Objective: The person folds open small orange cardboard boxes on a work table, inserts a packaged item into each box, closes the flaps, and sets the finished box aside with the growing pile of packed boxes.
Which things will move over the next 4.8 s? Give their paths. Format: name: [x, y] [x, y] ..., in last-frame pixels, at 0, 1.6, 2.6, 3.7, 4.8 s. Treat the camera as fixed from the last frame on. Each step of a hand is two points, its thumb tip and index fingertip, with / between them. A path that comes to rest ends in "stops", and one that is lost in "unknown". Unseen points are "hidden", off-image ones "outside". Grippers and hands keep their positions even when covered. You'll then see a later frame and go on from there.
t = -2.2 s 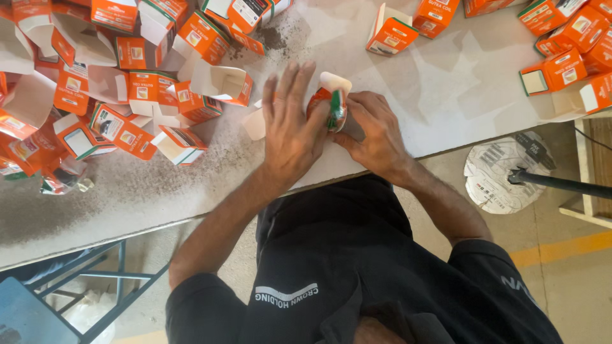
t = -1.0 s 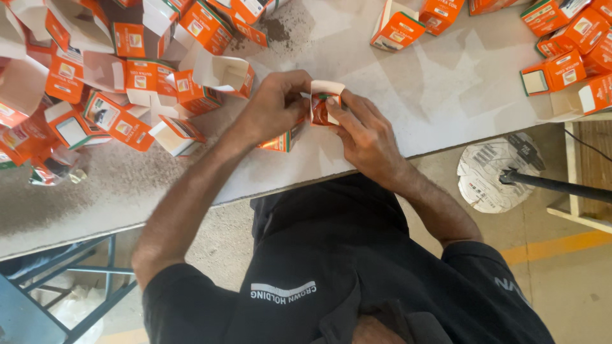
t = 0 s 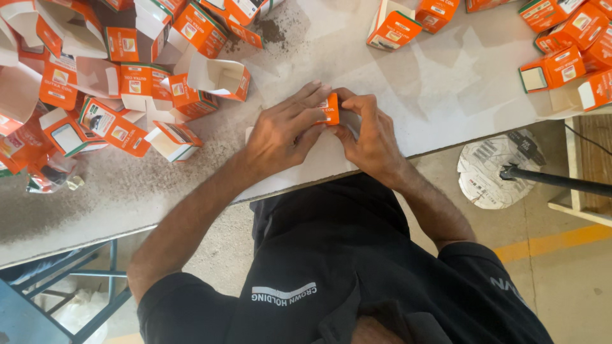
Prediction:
small orange cardboard box: hidden [338, 105] [332, 105] [318, 98] [321, 103]
orange and green plastic packet: hidden hidden [322, 42] [321, 104] [319, 106]
left hand: [320, 127]/[321, 117] [301, 31]/outside [304, 50]/[306, 27] [317, 110]/[315, 87] [322, 122]/[323, 96]
right hand: [333, 125]/[349, 104] [342, 124]/[339, 81] [334, 125]/[341, 90] [324, 129]/[330, 93] [334, 125]/[326, 96]

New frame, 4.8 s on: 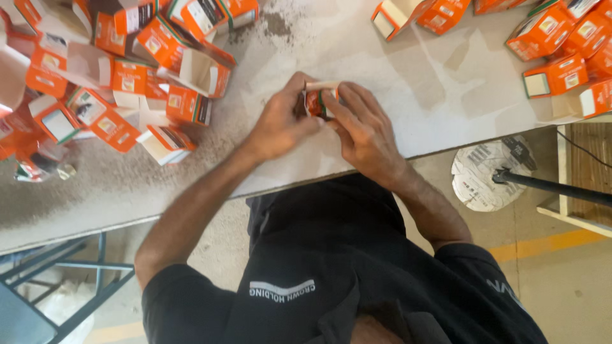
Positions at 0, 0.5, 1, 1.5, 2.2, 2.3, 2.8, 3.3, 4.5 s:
small orange cardboard box: [321, 100] [318, 106] [322, 108] [335, 107] [501, 35] stops
small orange cardboard box: [398, 14] [398, 14] [398, 14] [398, 14] [410, 63] [391, 70] [350, 98] [336, 102] [331, 96]
orange and green plastic packet: hidden hidden hidden hidden hidden hidden [301, 53] [329, 106] [327, 100]
left hand: [321, 119]/[323, 93] [320, 108]/[317, 97] [323, 123]/[317, 110] [314, 151]/[322, 121] unknown
right hand: [333, 123]/[326, 93] [329, 123]/[326, 104] [325, 121]/[346, 81] [334, 124]/[334, 88] [386, 87]/[430, 46] [379, 93]/[419, 56] [343, 121]/[359, 85] [333, 127]/[343, 95] [336, 120]/[331, 87]

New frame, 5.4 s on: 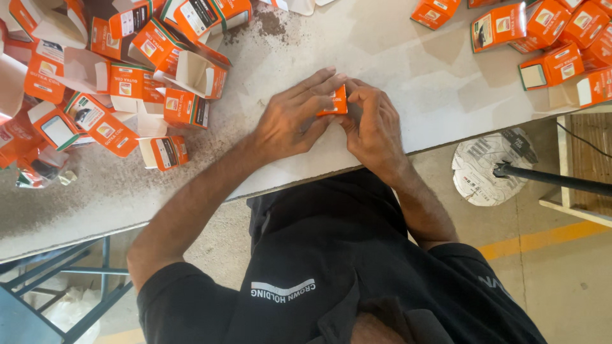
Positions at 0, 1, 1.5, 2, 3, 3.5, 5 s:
small orange cardboard box: [332, 101] [429, 49] [429, 49] [429, 49] [429, 49] [429, 49] [427, 28]
small orange cardboard box: hidden hidden [351, 85] [350, 88] [329, 89] [328, 93] hidden
orange and green plastic packet: hidden hidden hidden outside [328, 93] hidden hidden
right hand: [341, 114]/[355, 97] [346, 92]/[375, 44] [348, 101]/[365, 59] [346, 106]/[359, 75] [328, 117]/[350, 77] [332, 116]/[332, 87] [397, 60]/[431, 10]

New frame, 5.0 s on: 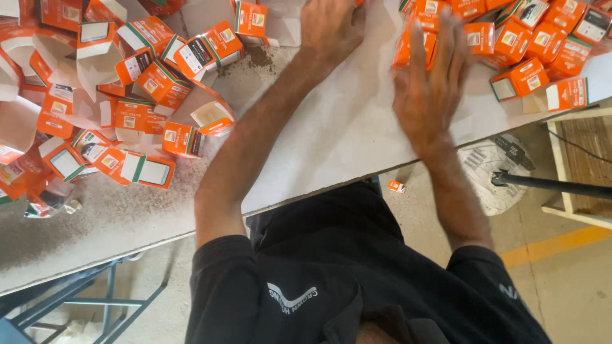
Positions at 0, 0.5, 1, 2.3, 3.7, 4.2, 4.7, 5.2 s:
small orange cardboard box: hidden [368, 75] [348, 101] [319, 114] [383, 43] stops
small orange cardboard box: [251, 21] [251, 21] [251, 21] [251, 21] [249, 23] [349, 95] [332, 104] [323, 106]
orange and green plastic packet: hidden hidden hidden hidden hidden hidden [299, 31] [323, 119]
right hand: [386, 80]/[414, 33] [355, 102]/[375, 65] [344, 122]/[356, 88] [325, 136]/[324, 109] [355, 94]/[399, 49] [343, 120]/[361, 79] [333, 130]/[343, 93] [336, 132]/[335, 99]

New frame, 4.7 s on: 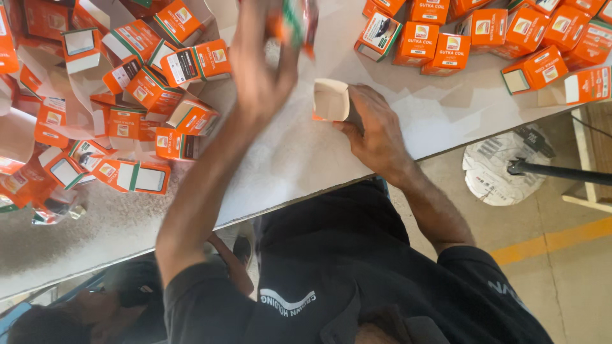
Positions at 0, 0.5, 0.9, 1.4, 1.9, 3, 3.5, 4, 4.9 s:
small orange cardboard box: hidden hidden hidden hidden hidden [274, 46] [329, 99] [314, 117] [319, 110]
orange and green plastic packet: [296, 23] [325, 113] [324, 102] [319, 103] hidden hidden hidden hidden hidden
orange and green plastic packet: hidden hidden hidden hidden hidden hidden hidden [250, 35] [321, 115]
left hand: [292, 27]/[287, 5] [332, 130]/[327, 103] [316, 105]/[319, 92] [312, 114]/[325, 94] [316, 114]/[323, 95] [269, 75]/[267, 42] unknown
right hand: [337, 124]/[345, 86] [340, 125]/[338, 92] [333, 124]/[336, 86] [340, 120]/[333, 88] [332, 121]/[334, 90] [338, 92]/[351, 48] [329, 117]/[341, 78] [319, 136]/[323, 100] [325, 137]/[324, 101]

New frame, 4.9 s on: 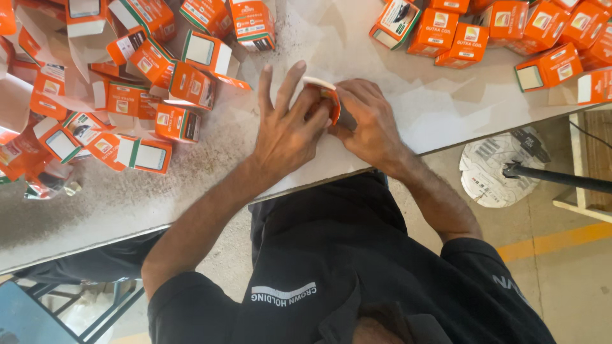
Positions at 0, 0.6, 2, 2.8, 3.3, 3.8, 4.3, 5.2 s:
small orange cardboard box: [253, 23] [253, 23] [253, 23] [341, 69] [342, 87] [322, 107] [334, 110] [318, 100]
orange and green plastic packet: hidden hidden hidden hidden hidden [288, 33] [328, 108] [314, 100]
left hand: [325, 121]/[324, 109] [322, 93]/[327, 85] [316, 124]/[307, 128] [332, 71]/[311, 44] unknown
right hand: [328, 128]/[328, 91] [333, 123]/[332, 92] [333, 123]/[335, 85] [350, 85]/[344, 50] [332, 112]/[351, 68] [320, 132]/[332, 91] [338, 132]/[338, 95] [323, 128]/[323, 93]

